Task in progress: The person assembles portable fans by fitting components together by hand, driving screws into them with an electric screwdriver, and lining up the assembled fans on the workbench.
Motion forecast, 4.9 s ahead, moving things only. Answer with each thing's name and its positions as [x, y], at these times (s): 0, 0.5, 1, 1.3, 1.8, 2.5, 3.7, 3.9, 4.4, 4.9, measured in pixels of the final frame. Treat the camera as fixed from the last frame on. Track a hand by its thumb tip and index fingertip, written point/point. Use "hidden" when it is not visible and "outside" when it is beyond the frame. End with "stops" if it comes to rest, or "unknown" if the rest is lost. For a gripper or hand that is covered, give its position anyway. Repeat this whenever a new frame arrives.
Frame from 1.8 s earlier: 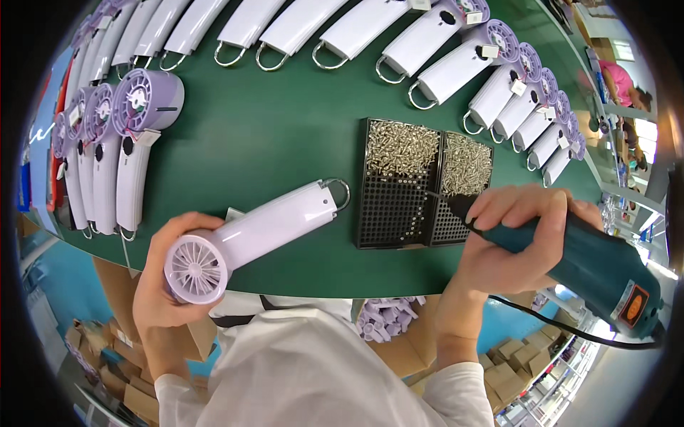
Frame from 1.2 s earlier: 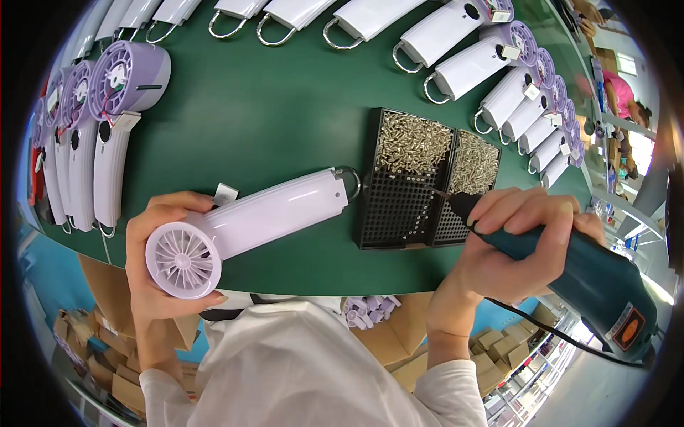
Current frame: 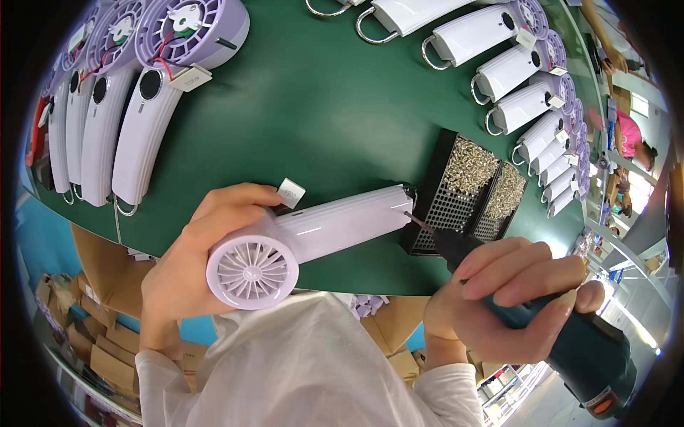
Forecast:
lilac portable fan: [310, 235] [311, 232] [124, 264] [345, 205] [329, 213] [355, 222] [360, 220] [356, 224] [348, 229] [349, 238]
teal electric screwdriver: [540, 315] [535, 336] [565, 285] [567, 286] [564, 284] [554, 342] [497, 395] [537, 349] [533, 321] [539, 340]
left hand: [277, 289]/[268, 218] [276, 278]/[244, 212] [193, 329]/[80, 175] [336, 236]/[399, 168] [312, 235]/[350, 141] [335, 248]/[338, 193] [323, 253]/[388, 209] [324, 261]/[376, 212] [322, 259]/[366, 203] [318, 267]/[360, 216]
right hand: [570, 309]/[581, 286] [557, 365]/[583, 336] [584, 267]/[592, 259] [580, 259]/[591, 259] [581, 262]/[594, 257] [588, 366]/[605, 340] outside/[552, 411] [560, 366]/[582, 347] [554, 309]/[567, 298] [567, 347]/[581, 332]

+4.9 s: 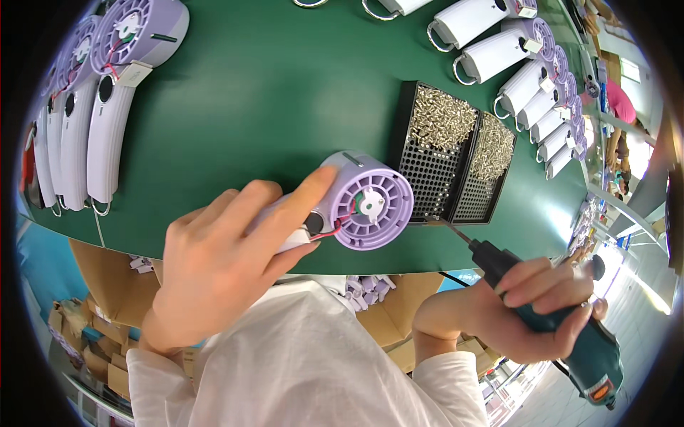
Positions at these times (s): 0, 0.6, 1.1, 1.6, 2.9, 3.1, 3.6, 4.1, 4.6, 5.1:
lilac portable fan: [315, 211] [321, 211] [323, 211] [323, 210] [294, 212] [309, 212] [324, 210] [326, 206] [288, 193] [584, 196]
teal electric screwdriver: [550, 313] [510, 355] [493, 360] [484, 386] [574, 262] [573, 296] [544, 344] [565, 331] [581, 329] [563, 286]
left hand: [289, 247]/[320, 183] [303, 250]/[329, 183] [304, 256]/[326, 184] [306, 251]/[329, 182] [290, 244]/[315, 171] [298, 243]/[335, 176] [298, 249]/[341, 182] [302, 246]/[345, 175] [275, 241]/[264, 174] [560, 198]/[585, 180]
right hand: [584, 319]/[599, 300] [560, 422]/[576, 387] [549, 365]/[615, 306] outside/[593, 408] [588, 241]/[594, 237] [601, 306]/[606, 286] [584, 385]/[608, 347] [561, 297]/[578, 275] [602, 316]/[607, 313] [582, 266]/[578, 270]

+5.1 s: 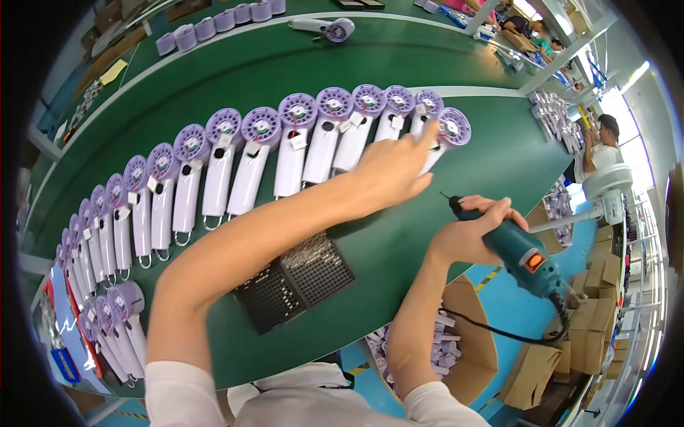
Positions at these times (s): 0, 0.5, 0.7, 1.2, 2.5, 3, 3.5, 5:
lilac portable fan: [438, 147] [448, 115] [445, 133] stops
lilac portable fan: [324, 28] [324, 28] [324, 28] [309, 27] [197, 349] [199, 348] [199, 345] [188, 332]
teal electric screwdriver: [508, 241] [495, 233] [491, 234] [475, 225] [286, 267] [284, 278] [202, 328] [277, 273]
left hand: [427, 178]/[432, 132] [452, 136]/[458, 108] [428, 70]/[421, 56] [324, 34]/[305, 21] [128, 370]/[142, 330] [129, 371]/[145, 331] [123, 369]/[156, 322] [217, 340]/[176, 306]
right hand: [507, 201]/[514, 206] [491, 191]/[498, 198] [489, 199]/[501, 206] [466, 189]/[478, 199] [264, 234]/[272, 207] [271, 253]/[265, 225] [188, 322]/[177, 300] [266, 247]/[260, 227]

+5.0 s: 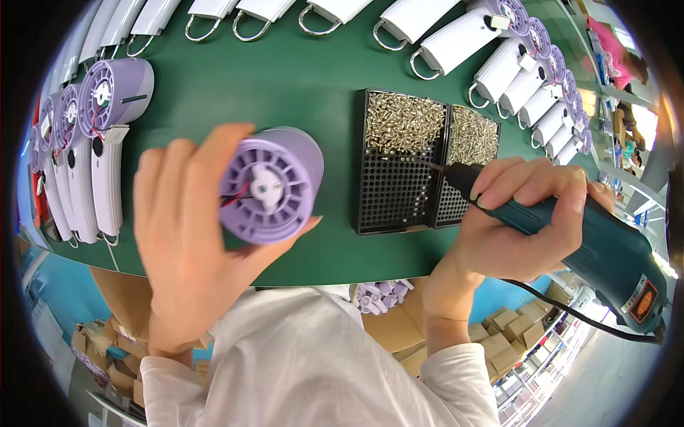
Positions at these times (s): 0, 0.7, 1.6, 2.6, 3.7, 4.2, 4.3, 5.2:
lilac portable fan: [230, 192] [235, 188] [293, 205] [295, 207] hidden [293, 227] [298, 228] [290, 230]
teal electric screwdriver: [566, 230] [558, 232] [468, 385] [496, 364] [513, 315] [518, 349] [501, 364] [301, 385]
left hand: [272, 218]/[236, 134] [215, 218]/[189, 164] [259, 251]/[293, 209] [264, 253]/[296, 209] unknown
right hand: [584, 200]/[585, 169] [578, 208]/[590, 179] outside/[564, 421] [539, 395]/[572, 375] [538, 285]/[561, 274] [572, 383]/[589, 362] [560, 423]/[579, 394] [336, 414]/[303, 407]

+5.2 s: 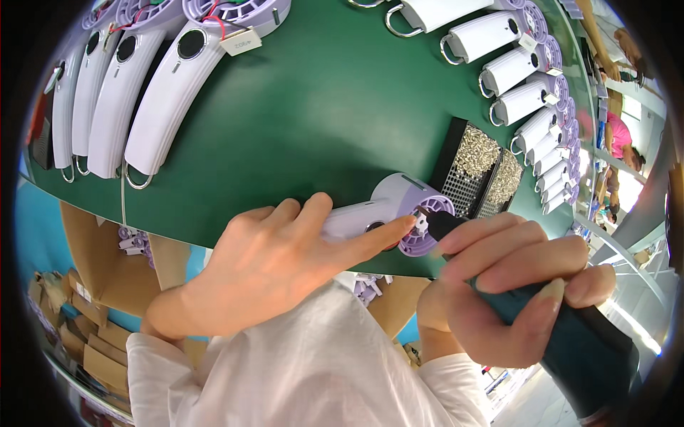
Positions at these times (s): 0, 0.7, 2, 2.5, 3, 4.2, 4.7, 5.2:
lilac portable fan: [376, 217] [365, 194] [365, 191] [392, 191] [392, 187] [322, 103] stops
teal electric screwdriver: [534, 304] [559, 285] [562, 293] [574, 304] [584, 272] [535, 258] stops
left hand: [322, 245]/[388, 219] [335, 232]/[382, 186] [335, 225]/[382, 177] [350, 231]/[409, 189] [346, 230]/[404, 193] [452, 383]/[470, 376] [629, 297]/[636, 294] outside
right hand: [556, 308]/[580, 280] [575, 276]/[570, 269] [580, 286]/[576, 282] [606, 339]/[602, 315] [597, 238]/[603, 236] [527, 234]/[531, 235] [510, 249]/[515, 244] [454, 281]/[463, 273]

